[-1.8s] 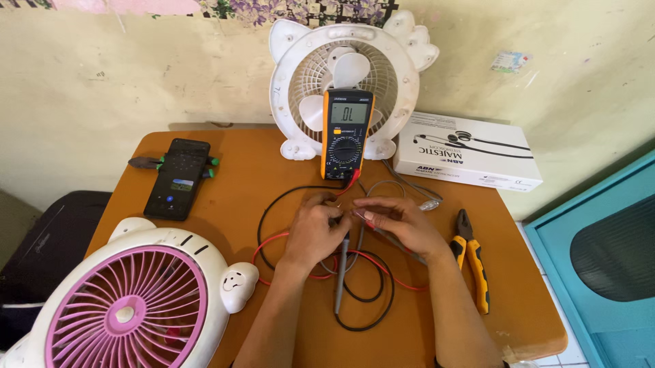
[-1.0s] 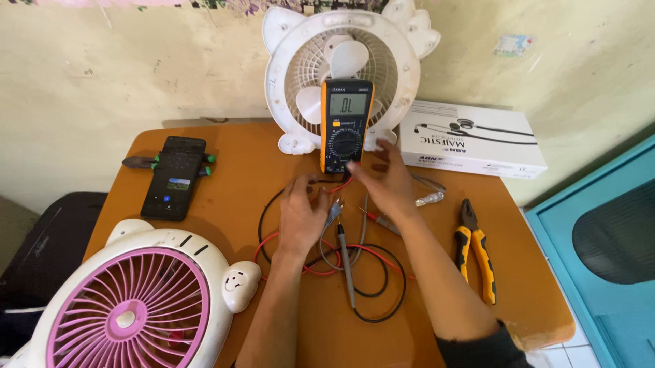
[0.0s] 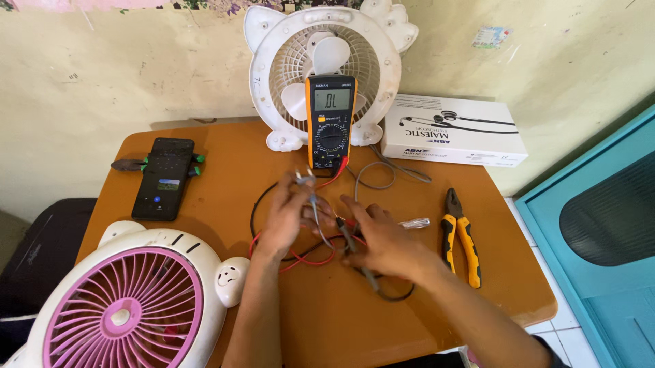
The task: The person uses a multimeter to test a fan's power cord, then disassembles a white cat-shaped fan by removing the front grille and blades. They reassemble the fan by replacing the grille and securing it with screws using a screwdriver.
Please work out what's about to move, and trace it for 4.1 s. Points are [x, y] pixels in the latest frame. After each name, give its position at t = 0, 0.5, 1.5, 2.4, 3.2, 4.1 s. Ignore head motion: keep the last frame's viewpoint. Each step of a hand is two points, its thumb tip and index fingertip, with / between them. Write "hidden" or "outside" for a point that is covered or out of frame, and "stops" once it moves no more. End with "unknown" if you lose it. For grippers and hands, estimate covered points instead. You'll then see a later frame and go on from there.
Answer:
red multimeter probe with lead: [354, 232] [387, 202] [350, 238] [321, 209] [343, 216] [397, 175]
black multimeter probe with lead: [355, 250] [394, 202] [354, 233] [393, 181] [371, 194] [414, 175]
gray power cord with plug: [319, 220] [316, 215] [348, 186] [376, 265] stops
left hand: [308, 183]/[310, 184] [274, 188]/[296, 179] [318, 220]/[321, 224] [318, 179]/[323, 182] [351, 212]/[358, 187] [343, 215]/[324, 214]
right hand: [344, 264]/[344, 195] [384, 200]/[378, 181] [342, 248]/[334, 215] [397, 183]/[380, 184] [377, 198]/[371, 194] [399, 175]/[400, 178]

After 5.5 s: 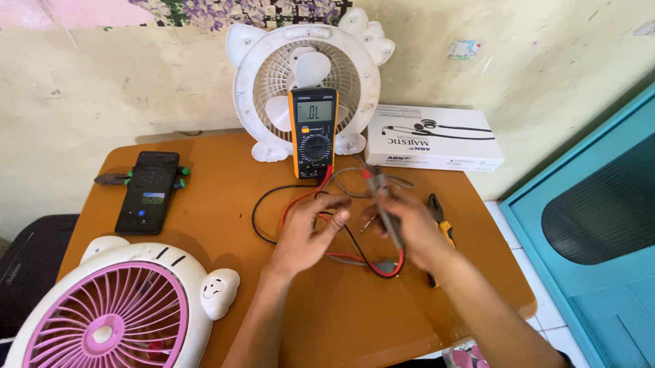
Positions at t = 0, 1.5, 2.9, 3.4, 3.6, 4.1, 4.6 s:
red multimeter probe with lead: [381, 205] [380, 223] stops
black multimeter probe with lead: [387, 198] [368, 205] stops
gray power cord with plug: [358, 262] [365, 265] [384, 200] [313, 184] [329, 182] [345, 207] [381, 168]
left hand: [350, 215]/[343, 198] [307, 217]/[305, 223] [300, 193]/[309, 168] [310, 201]/[324, 182] [328, 205]/[334, 193] [346, 225]/[348, 216] [354, 241]/[341, 221]
right hand: [384, 192]/[370, 195] [318, 222]/[337, 222] [389, 110]/[401, 146] [339, 123]/[326, 153] [355, 122]/[344, 158] [310, 157]/[328, 140] [365, 240]/[349, 213]

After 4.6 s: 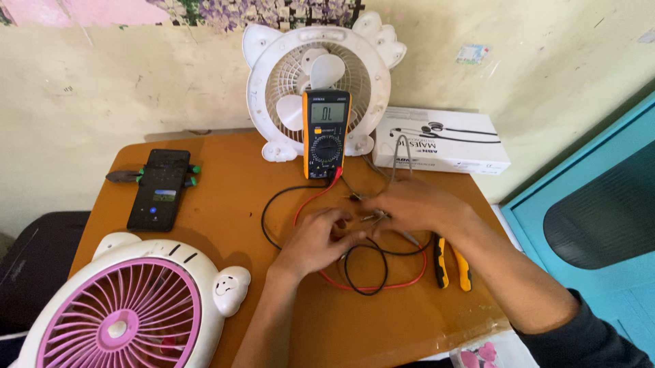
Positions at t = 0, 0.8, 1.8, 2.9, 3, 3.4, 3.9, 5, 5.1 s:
orange and black multimeter: [326, 135] [326, 135] [315, 134] [229, 181] [226, 187] [232, 183] [225, 178] [241, 199] [241, 199]
red multimeter probe with lead: [399, 231] [399, 231] [294, 208] [169, 172] [175, 173] hidden hidden hidden hidden
black multimeter probe with lead: [361, 199] [372, 201] [289, 197] [186, 154] [195, 153] hidden hidden hidden hidden
gray power cord with plug: [395, 169] [427, 152] [395, 187] stops
left hand: [361, 240]/[348, 220] [338, 256]/[342, 249] [301, 184]/[315, 201] [217, 183]/[188, 176] [219, 188]/[193, 179] [227, 176]/[209, 165] [243, 183]/[231, 162] [253, 130]/[250, 123] [252, 130]/[249, 120]
right hand: [373, 240]/[356, 213] [378, 208]/[382, 201] [343, 153]/[350, 155] [244, 185]/[249, 187] [242, 189]/[252, 189] [250, 180]/[256, 179] [250, 186]/[255, 186] [380, 116]/[383, 109] [382, 116]/[384, 110]

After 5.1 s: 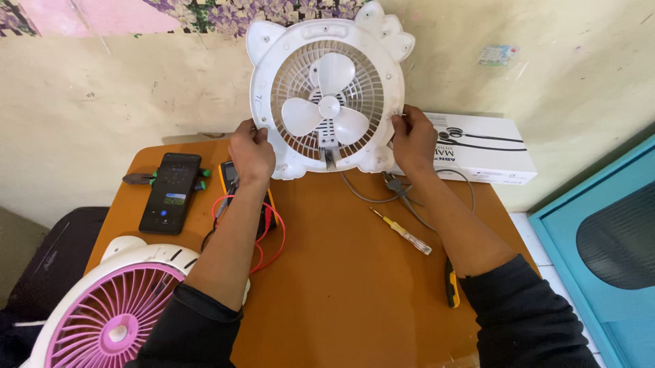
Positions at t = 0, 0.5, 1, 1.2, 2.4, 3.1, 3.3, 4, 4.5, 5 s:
white cat-shaped fan body: [327, 98] [342, 113] [366, 217] [369, 221] [380, 218] stops
pink and white front fan grille: [119, 331] [119, 331] [119, 331] [119, 331] [119, 331] [119, 331] [119, 331] [121, 343] [136, 340] outside
left hand: [262, 132]/[260, 122] [249, 154]/[251, 133] [275, 259]/[272, 239] [280, 260]/[274, 240] [324, 293]/[310, 277] outside outside outside outside outside
right hand: [397, 119]/[400, 112] [428, 141]/[434, 128] [453, 240]/[458, 233] [453, 248]/[457, 239] [429, 295]/[438, 278] outside/[190, 355] outside/[169, 337] [166, 352]/[173, 312] [193, 318]/[212, 271] [207, 349]/[220, 283]

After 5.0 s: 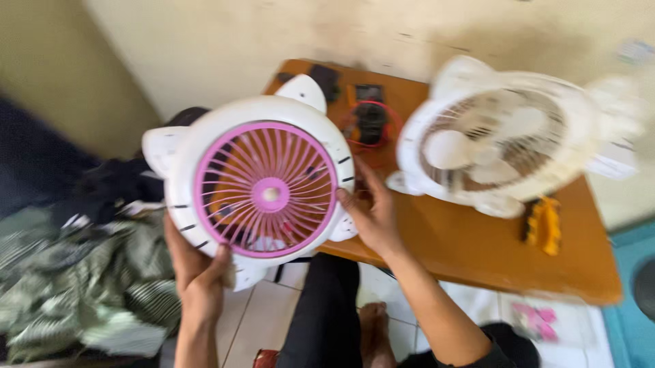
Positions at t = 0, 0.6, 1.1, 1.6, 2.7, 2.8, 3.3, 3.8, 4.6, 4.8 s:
white cat-shaped fan body: [493, 140] [493, 140] [493, 140] [493, 140] [493, 140] [486, 133] [477, 132] [470, 122] [478, 114] [476, 116]
pink and white front fan grille: [267, 189] [466, 187] [472, 176] [464, 176] [455, 174] [457, 171] [454, 158] [448, 141] [463, 125] [462, 125]
left hand: [230, 248]/[176, 199] [405, 200]/[378, 140] [412, 175]/[387, 127] [406, 173]/[377, 132] [393, 169]/[387, 149] [397, 182]/[389, 150] [397, 187]/[396, 136] [395, 175]/[393, 132] [391, 166]/[395, 148] [390, 165]/[394, 148]
right hand: [337, 193]/[353, 156] [544, 224]/[578, 204] [544, 212]/[572, 198] [536, 205]/[558, 187] [525, 203]/[534, 195] [529, 202]/[536, 191] [522, 185]/[531, 176] [473, 203]/[488, 183] [502, 191]/[498, 175] [513, 192]/[499, 177]

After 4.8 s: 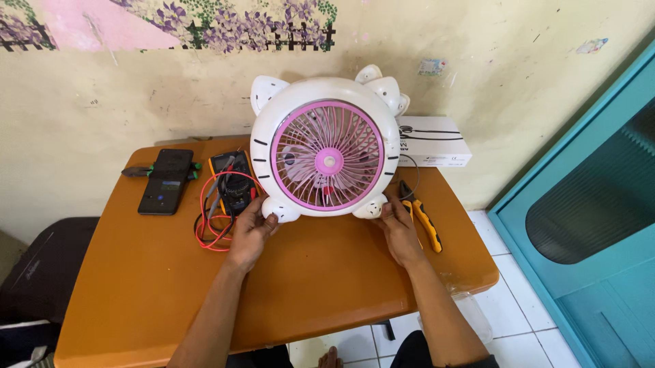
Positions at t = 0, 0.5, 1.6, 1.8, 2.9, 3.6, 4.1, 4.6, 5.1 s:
white cat-shaped fan body: [326, 148] [331, 144] [333, 152] [329, 160] [328, 170] [342, 183] [361, 174] [347, 168] [335, 165]
pink and white front fan grille: [327, 155] [334, 148] [333, 166] [328, 176] [320, 191] [312, 194] [319, 168] [325, 141] [310, 123]
left hand: [275, 214]/[275, 195] [275, 208]/[279, 195] [273, 203]/[274, 198] [267, 202]/[262, 188] [262, 162]/[257, 143] [332, 195]/[304, 162] [391, 226]/[330, 164] [325, 188]/[301, 151] [294, 166]/[283, 131]
right hand: [386, 202]/[375, 190] [384, 198]/[374, 193] [369, 216]/[384, 186] [367, 219]/[384, 181] [380, 207]/[386, 182] [358, 223]/[381, 191] [340, 241]/[370, 214] [356, 233]/[359, 228] [387, 227]/[375, 209]

